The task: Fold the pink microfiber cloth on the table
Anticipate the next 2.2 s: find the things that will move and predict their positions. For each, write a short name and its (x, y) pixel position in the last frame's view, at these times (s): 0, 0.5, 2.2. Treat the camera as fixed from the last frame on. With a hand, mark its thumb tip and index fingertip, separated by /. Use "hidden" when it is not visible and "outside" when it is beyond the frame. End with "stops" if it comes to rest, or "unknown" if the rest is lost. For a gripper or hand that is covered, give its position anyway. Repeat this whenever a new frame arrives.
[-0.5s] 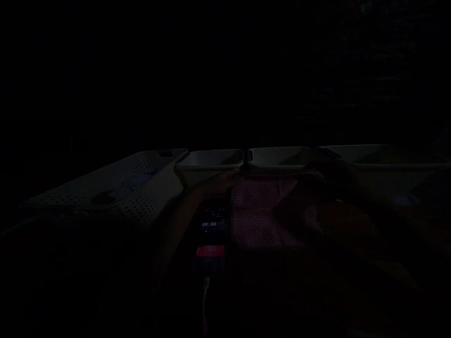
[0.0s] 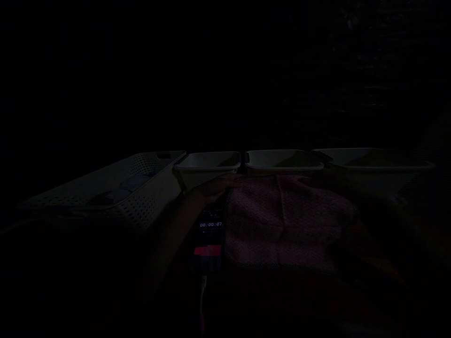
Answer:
pink microfiber cloth: (283, 222) (276, 233) (284, 252)
left hand: (247, 186)/(256, 181) (243, 196)/(245, 194) (240, 225)/(254, 208)
right hand: (304, 179)/(301, 181) (289, 191)/(286, 184) (261, 233)/(248, 210)

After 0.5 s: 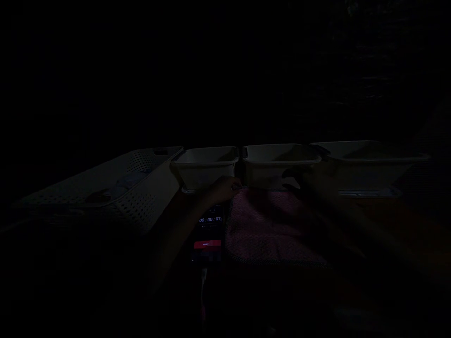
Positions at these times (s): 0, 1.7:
pink microfiber cloth: (273, 226) (281, 244)
left hand: (241, 191)/(243, 189) (238, 220)/(252, 203)
right hand: (286, 185)/(283, 178) (259, 227)/(246, 204)

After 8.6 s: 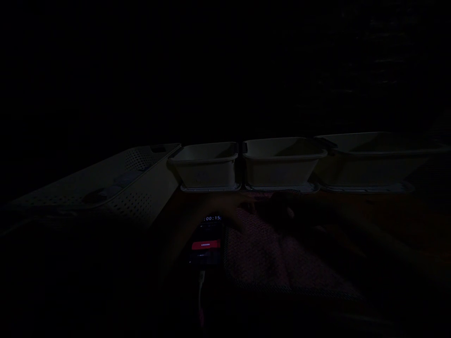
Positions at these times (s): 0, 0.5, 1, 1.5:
pink microfiber cloth: (280, 244) (280, 244) (280, 238) (276, 224)
left hand: (245, 227)/(254, 213) (240, 195)/(246, 190) (241, 191)/(241, 190) (238, 184)/(240, 181)
right hand: (283, 211)/(273, 208) (289, 193)/(282, 189) (291, 186)/(286, 183) (293, 180)/(288, 179)

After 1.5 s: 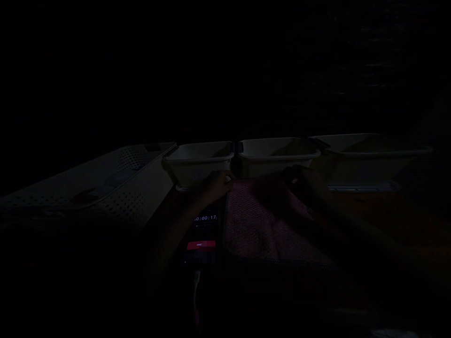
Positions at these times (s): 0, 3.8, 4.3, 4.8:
left hand: (234, 183)/(236, 181) (239, 234)/(246, 225) (252, 235)/(261, 225) (254, 232)/(259, 225)

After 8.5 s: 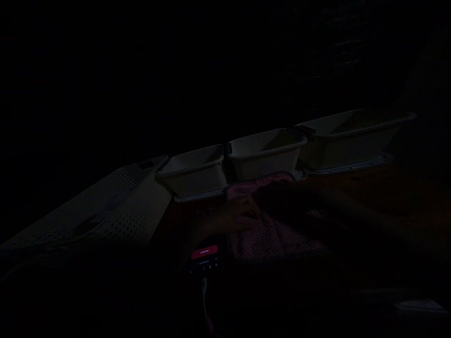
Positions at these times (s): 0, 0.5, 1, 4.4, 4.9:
left hand: (256, 226)/(262, 219) (238, 230)/(245, 215) (239, 211)/(245, 205) (227, 196)/(230, 194) (227, 197)/(230, 194)

